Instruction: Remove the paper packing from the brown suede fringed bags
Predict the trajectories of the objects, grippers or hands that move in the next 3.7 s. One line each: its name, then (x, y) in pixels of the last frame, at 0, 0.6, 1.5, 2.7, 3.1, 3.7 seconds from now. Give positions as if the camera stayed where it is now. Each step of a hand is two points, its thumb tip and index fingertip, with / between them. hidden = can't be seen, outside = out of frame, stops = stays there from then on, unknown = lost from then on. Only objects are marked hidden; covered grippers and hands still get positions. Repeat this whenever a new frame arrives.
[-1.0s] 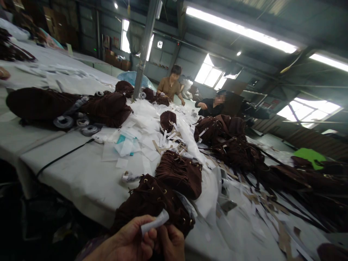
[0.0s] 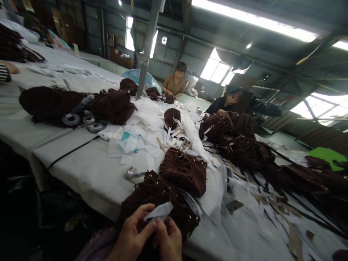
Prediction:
left hand: (156, 222)/(156, 207) (150, 228)/(157, 220) (155, 216)/(153, 221) unknown
right hand: (159, 216)/(155, 221) (159, 217)/(155, 225) (156, 213)/(152, 218) (245, 201)/(243, 204) (243, 213)/(240, 220) unknown

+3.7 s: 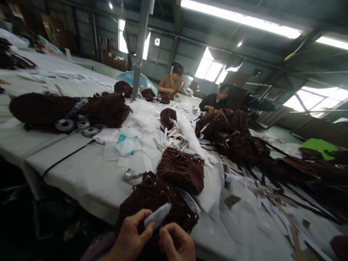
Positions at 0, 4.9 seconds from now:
brown suede fringed bag: (156, 203) (83, 90)
left hand: (153, 221)/(155, 220) (178, 149)/(180, 150)

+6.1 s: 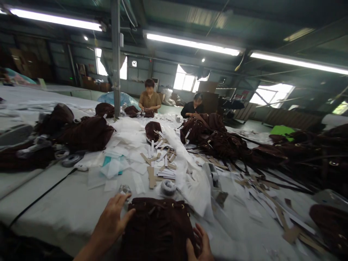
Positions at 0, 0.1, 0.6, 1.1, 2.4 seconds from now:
left hand: (133, 208)/(134, 196) (141, 211)/(146, 193) (146, 204)/(149, 206) (148, 219)/(152, 219) (162, 200)/(156, 211)
right hand: (191, 234)/(196, 223) (186, 230)/(190, 218) (165, 223)/(162, 219) (164, 211)/(161, 226) (158, 220)/(154, 230)

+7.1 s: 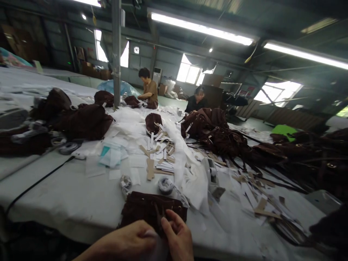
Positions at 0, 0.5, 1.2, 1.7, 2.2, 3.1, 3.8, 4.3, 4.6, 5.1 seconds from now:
white tissue paper wrap: (156, 245) (155, 229) (153, 229) (157, 226) (158, 226) (155, 223) (149, 227) (145, 221) stops
left hand: (155, 240)/(147, 246) (158, 227)/(149, 227) (158, 210)/(159, 213) (159, 216)/(162, 216) (160, 223)/(162, 222) (159, 221)/(158, 220) (149, 222)/(149, 223) (147, 218)/(149, 213) (147, 222)/(150, 221) (144, 232)/(152, 221)
right hand: (163, 216)/(164, 211) (165, 211)/(164, 210) (159, 219)/(162, 215) (167, 218)/(171, 216) (168, 220)/(165, 225) (161, 218)/(161, 223) (149, 213)/(151, 225) (149, 210)/(152, 224) (149, 210)/(153, 223) (155, 206)/(152, 228)

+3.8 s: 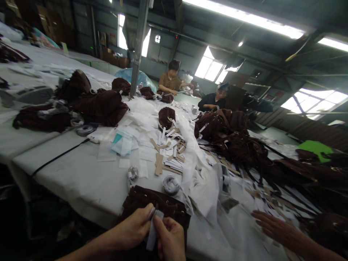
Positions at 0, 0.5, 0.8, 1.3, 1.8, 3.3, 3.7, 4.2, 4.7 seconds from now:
white tissue paper wrap: (154, 228) (150, 220) (150, 220) (152, 221) (152, 226) (154, 222) stops
left hand: (155, 222)/(155, 223) (153, 218)/(156, 212) (153, 222)/(155, 221) (149, 230)/(158, 222) (157, 218)/(154, 227) (156, 218)/(152, 229) (157, 217)/(153, 226) (159, 222)/(156, 229) (158, 221)/(154, 231)
right hand: (156, 213)/(156, 225) (156, 210)/(156, 224) (155, 209)/(158, 223) (163, 208)/(157, 229) (158, 213)/(157, 227) (238, 211)/(236, 213) (240, 217)/(239, 221) (160, 218)/(161, 232) (158, 214)/(158, 236)

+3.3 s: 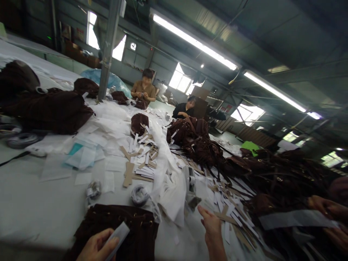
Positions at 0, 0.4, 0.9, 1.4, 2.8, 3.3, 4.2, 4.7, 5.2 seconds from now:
brown suede fringed bag: (120, 231) (118, 234) (116, 235) (114, 236) hidden hidden (118, 237) (112, 238) (115, 234)
right hand: (199, 204)/(198, 207) (201, 209)/(200, 214) (124, 232)/(125, 247) (121, 228)/(120, 254) (202, 187)/(199, 194) unknown

